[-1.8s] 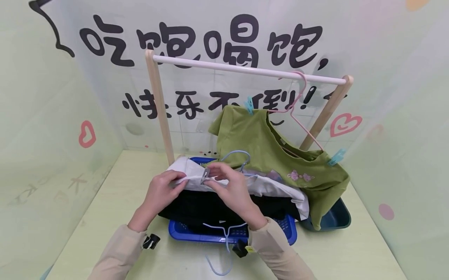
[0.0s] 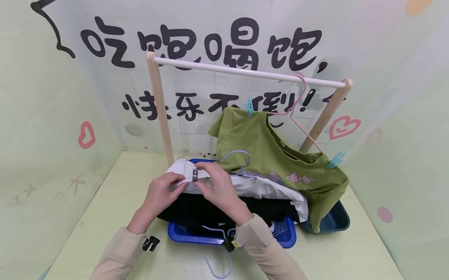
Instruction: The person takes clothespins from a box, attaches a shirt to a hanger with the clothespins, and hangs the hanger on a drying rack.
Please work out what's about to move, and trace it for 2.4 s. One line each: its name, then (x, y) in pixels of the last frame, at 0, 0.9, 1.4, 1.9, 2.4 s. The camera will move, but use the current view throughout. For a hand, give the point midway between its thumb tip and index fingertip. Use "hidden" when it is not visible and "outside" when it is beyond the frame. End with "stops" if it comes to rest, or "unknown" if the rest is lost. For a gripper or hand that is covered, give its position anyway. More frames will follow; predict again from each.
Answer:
white T-shirt: (240, 187) (229, 187) (235, 185) stops
right hand: (190, 175) (219, 186) (242, 191) (266, 195) (295, 200)

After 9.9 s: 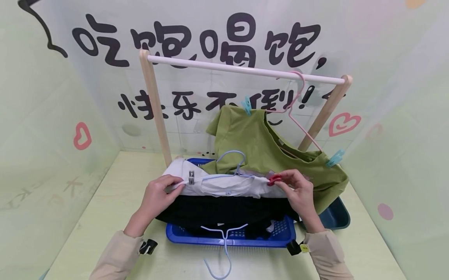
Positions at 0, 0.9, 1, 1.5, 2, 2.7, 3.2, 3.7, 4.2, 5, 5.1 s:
white T-shirt: (234, 187) (233, 187) (233, 187) (233, 186) (239, 174) (246, 159) (246, 153) (244, 154) (244, 157) stops
light blue hanger: (238, 169) (238, 170) (238, 170) (241, 168) (247, 148) (265, 110) (270, 98) (263, 100) (261, 106) stops
gray clothespin: (191, 177) (191, 177) (191, 177) (191, 173) (196, 148) (213, 105) (217, 90) (214, 93) (213, 101) (219, 101) (219, 101)
red clothespin: (274, 180) (276, 179) (276, 179) (278, 179) (288, 164) (307, 136) (311, 123) (303, 124) (298, 131) stops
right hand: (271, 179) (271, 186) (272, 186) (276, 184) (284, 174) (301, 150) (304, 138) (298, 139) (294, 145) stops

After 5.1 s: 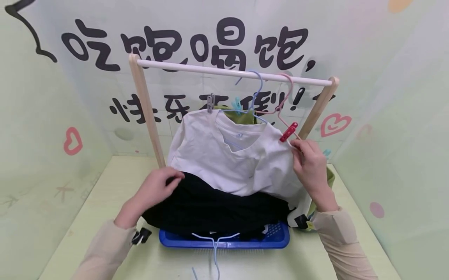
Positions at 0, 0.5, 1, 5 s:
light blue hanger: (215, 248) (215, 248) (214, 249) (215, 204)
left hand: (176, 178) (168, 213) (168, 225) (164, 208)
right hand: (286, 145) (299, 158) (325, 176) unknown

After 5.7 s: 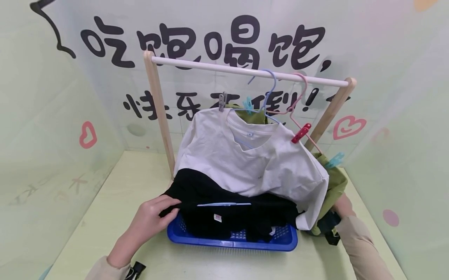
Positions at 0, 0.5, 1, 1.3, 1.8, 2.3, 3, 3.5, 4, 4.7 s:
gray clothespin: hidden hidden (339, 214) (336, 220) (329, 223) (311, 223) (266, 220) (237, 219) (204, 214) (189, 206)

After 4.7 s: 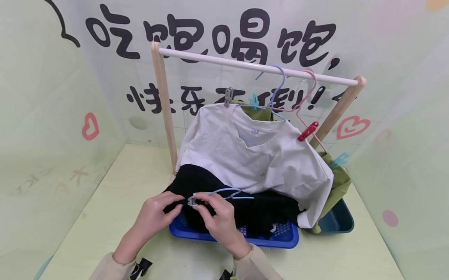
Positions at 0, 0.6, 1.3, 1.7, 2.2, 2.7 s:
black T-shirt: (240, 208) (238, 208) (246, 207) (222, 205) (231, 207) (230, 206)
right hand: (189, 199) (183, 201) (200, 205) (220, 207) (245, 209) (281, 213)

